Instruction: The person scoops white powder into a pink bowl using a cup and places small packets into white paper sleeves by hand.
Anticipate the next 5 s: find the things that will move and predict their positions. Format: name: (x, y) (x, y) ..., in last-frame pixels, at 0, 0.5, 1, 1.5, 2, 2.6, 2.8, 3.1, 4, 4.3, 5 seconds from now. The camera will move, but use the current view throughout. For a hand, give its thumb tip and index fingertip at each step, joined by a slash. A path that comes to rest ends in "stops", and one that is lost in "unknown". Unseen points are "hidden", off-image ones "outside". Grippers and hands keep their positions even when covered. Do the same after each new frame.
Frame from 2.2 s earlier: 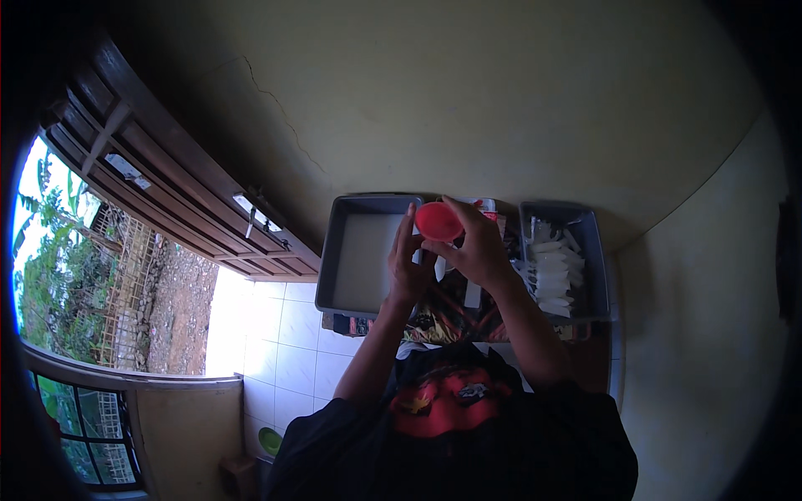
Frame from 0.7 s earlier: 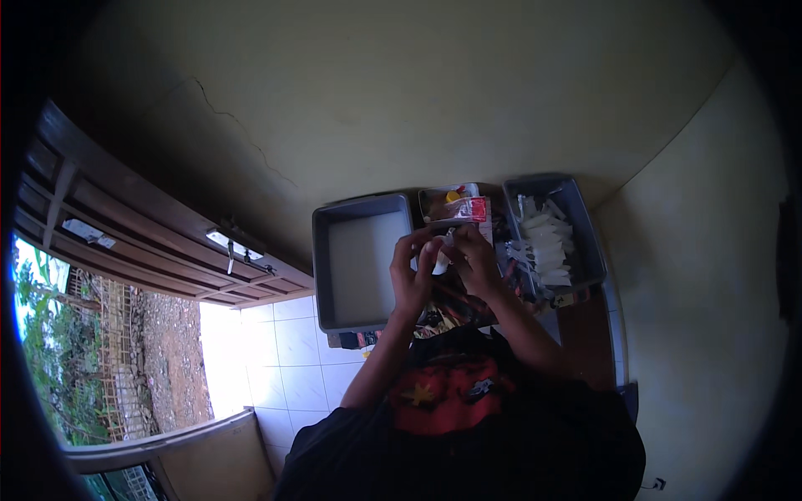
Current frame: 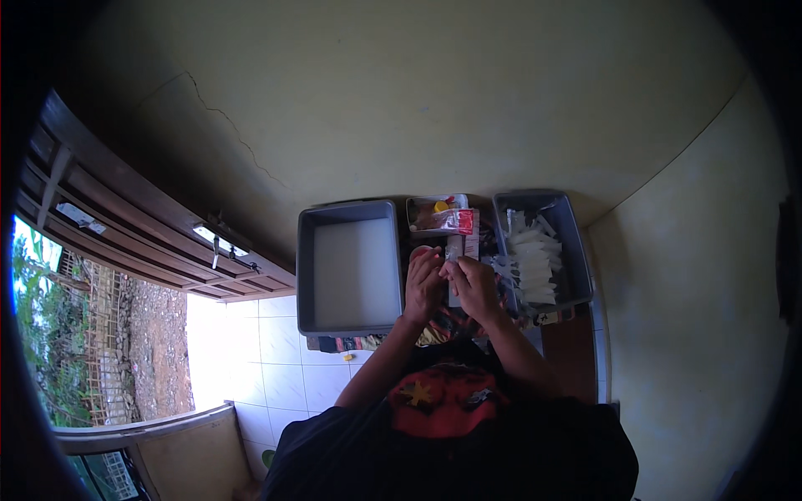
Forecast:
narrow clear plastic sleeve: (446, 269) (505, 261) (509, 266) (516, 274) (514, 250) (556, 269) (547, 251) (550, 263) (542, 261) (541, 258) (530, 271)
left hand: (445, 274)/(448, 265) (489, 267)/(489, 266) (501, 279)/(494, 269) (489, 266)/(501, 265) (497, 260)/(506, 263) (549, 263)/(558, 260) (549, 273)/(559, 269) (551, 267)/(558, 262) (542, 263)/(543, 258) (541, 257)/(535, 250) (526, 261)/(523, 252)
right hand: (448, 262)/(446, 272) (520, 265)/(514, 276) (523, 261)/(518, 260) (533, 282)/(526, 280) (538, 268)/(524, 276) (554, 254)/(547, 249) (556, 249)/(544, 248) (551, 246)/(541, 246) (542, 264)/(544, 258) (546, 256)/(547, 251) (531, 267)/(527, 261)

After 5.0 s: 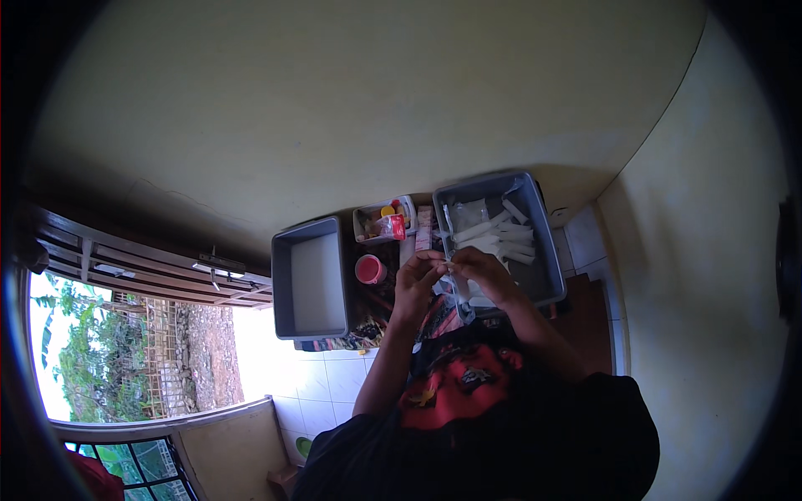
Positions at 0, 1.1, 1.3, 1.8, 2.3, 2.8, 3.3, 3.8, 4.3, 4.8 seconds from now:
narrow clear plastic sleeve: (454, 277) (417, 287) (413, 305) (421, 293) (442, 274) (473, 240) (471, 236) (469, 233) (469, 233) hidden
left hand: (442, 267)/(440, 257) (409, 286)/(412, 281) (412, 299)/(415, 290) (421, 305)/(425, 293) (441, 287)/(444, 280) (445, 236)/(452, 234) (459, 250)/(456, 241) (474, 253)/(463, 239) (461, 258)/(453, 244) (407, 306)/(410, 297)
right hand: (454, 272)/(453, 264) (419, 281)/(418, 278) (415, 284)/(415, 281) (419, 281)/(419, 276) (436, 257)/(437, 251) (483, 258)/(483, 234) (486, 243)/(482, 232) (486, 242)/(479, 229) (477, 254)/(472, 236) (419, 312)/(412, 301)

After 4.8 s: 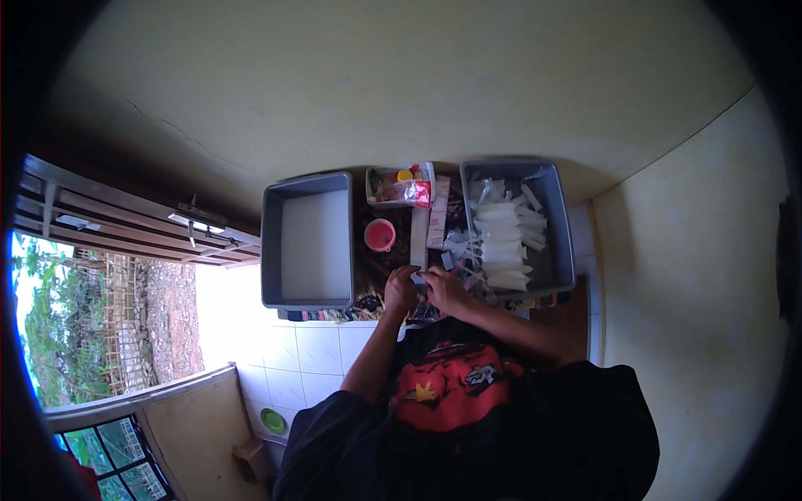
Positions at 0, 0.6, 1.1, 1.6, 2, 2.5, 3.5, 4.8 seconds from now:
pink plastic funnel: (380, 234) (380, 234) (380, 234) (380, 234) (380, 234) (380, 234) (351, 211) (314, 229)
narrow clear plastic sleeve: (419, 278) (418, 273) (413, 267) (386, 256) (376, 270) (374, 267) (324, 245) (332, 253)
left hand: (414, 277)/(418, 268) (407, 279)/(414, 270) (406, 259)/(406, 248) (384, 256)/(383, 245) (366, 269)/(367, 264) (369, 269)/(364, 261) (321, 248)/(317, 238) (329, 253)/(326, 242)
right hand: (429, 285)/(423, 273) (425, 269)/(421, 264) (412, 258)/(413, 246) (390, 262)/(389, 239) (386, 276)/(384, 253) (390, 263)/(389, 242) (364, 227)/(364, 222) (335, 248)/(330, 243)

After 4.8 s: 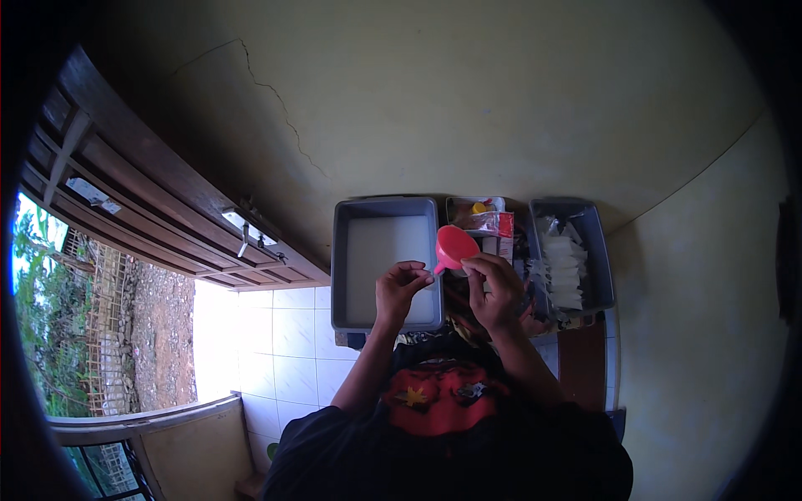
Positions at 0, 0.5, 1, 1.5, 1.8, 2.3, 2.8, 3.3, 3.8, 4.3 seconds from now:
pink plastic funnel: (455, 247) (476, 260) (478, 265) (430, 274) (403, 265) (358, 262) (352, 270) (351, 273) (353, 268) (365, 252)
translucent plastic cup: hidden hidden hidden (457, 261) (457, 260) (424, 248) (404, 271) (400, 275) (398, 260) (400, 226)
narrow clear plastic sleeve: (430, 277) (458, 296) (443, 299) (427, 302) (399, 293) (352, 289) (346, 295) (345, 298) (346, 293) (351, 278)
left hand: (428, 277)/(423, 265) (459, 286)/(450, 270) (473, 288)/(459, 260) (432, 294)/(415, 269) (407, 287)/(390, 258) (364, 282)/(346, 255) (355, 290)/(338, 263) (354, 292)/(339, 266) (356, 288)/(340, 261) (363, 275)/(349, 242)
right hand: (470, 267)/(470, 261) (489, 275)/(488, 269) (491, 281)/(489, 275) (457, 283)/(466, 243) (452, 273)/(468, 243) (416, 264)/(439, 228) (403, 285)/(407, 254) (398, 288)/(400, 259) (394, 276)/(407, 245) (396, 251)/(420, 202)

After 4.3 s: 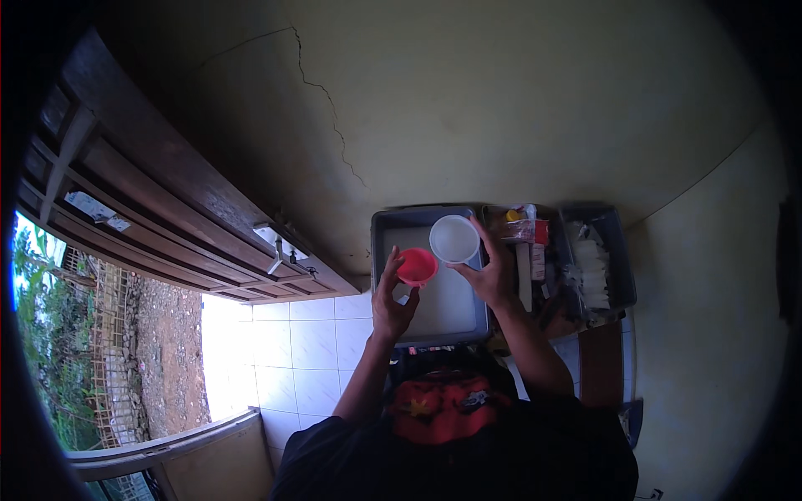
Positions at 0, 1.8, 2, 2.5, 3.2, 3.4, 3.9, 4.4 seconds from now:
pink plastic funnel: (416, 266) (487, 250) (484, 247) (475, 246) (405, 281) (402, 285) stops
translucent plastic cup: (455, 239) (526, 210) (522, 204) (510, 203) (446, 264) (439, 279) stops
narrow clear plastic sleeve: (402, 293) (474, 279) (471, 277) (464, 277) (406, 308) (400, 311) stops
left hand: (413, 289)/(400, 256) (486, 269)/(475, 233) (483, 265)/(470, 229) (476, 266)/(460, 230) (413, 298)/(392, 277) (408, 303)/(389, 279) stops
right hand: (450, 264)/(475, 215) (530, 244)/(520, 220) (529, 238)/(513, 219) (514, 240)/(509, 215) (443, 284)/(455, 244) (442, 295)/(442, 263) (442, 297)/(434, 273) (437, 299)/(441, 266)

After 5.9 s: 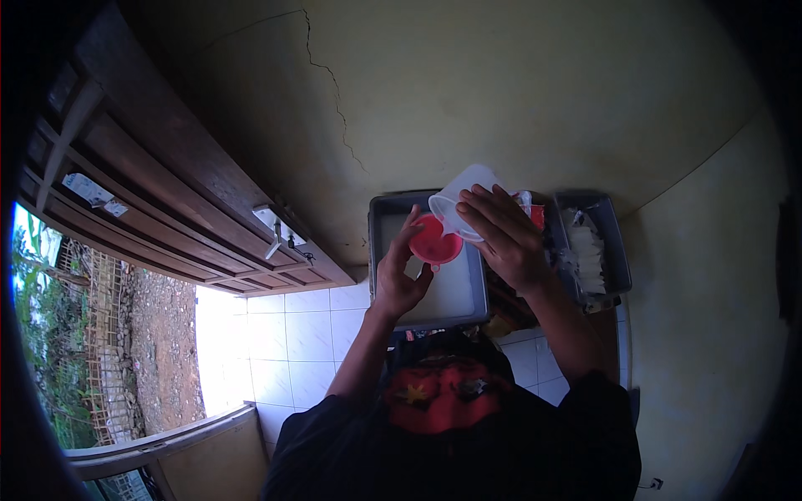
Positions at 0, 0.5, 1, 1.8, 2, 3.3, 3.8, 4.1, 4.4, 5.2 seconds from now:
pink plastic funnel: (435, 240) (445, 238) (467, 234) (497, 248) (501, 251) (503, 245) (492, 249) (506, 247) stops
translucent plastic cup: (461, 202) (471, 198) (514, 211) (492, 251) (504, 250) hidden hidden hidden hidden hidden
narrow clear plastic sleeve: (414, 267) (424, 263) (455, 263) (502, 279) (504, 281) (494, 270) (500, 264) (508, 255) (525, 257) (563, 268)
left hand: (427, 266)/(420, 223) (442, 259)/(430, 219) (465, 257)/(458, 215) (503, 264)/(492, 235) (505, 271)/(497, 238) (502, 263)/(492, 248) (511, 259)/(499, 250) (517, 254)/(506, 244) (532, 255)/(523, 244) (556, 269)/(558, 259)
right hand: (468, 232)/(459, 206) (477, 229)/(470, 202) (504, 236)/(534, 193) (491, 270)/(506, 237) (512, 265)/(521, 232) (498, 255)/(510, 226) (490, 263)/(501, 235) (513, 265)/(513, 242) (518, 264)/(523, 252) (567, 261)/(563, 267)

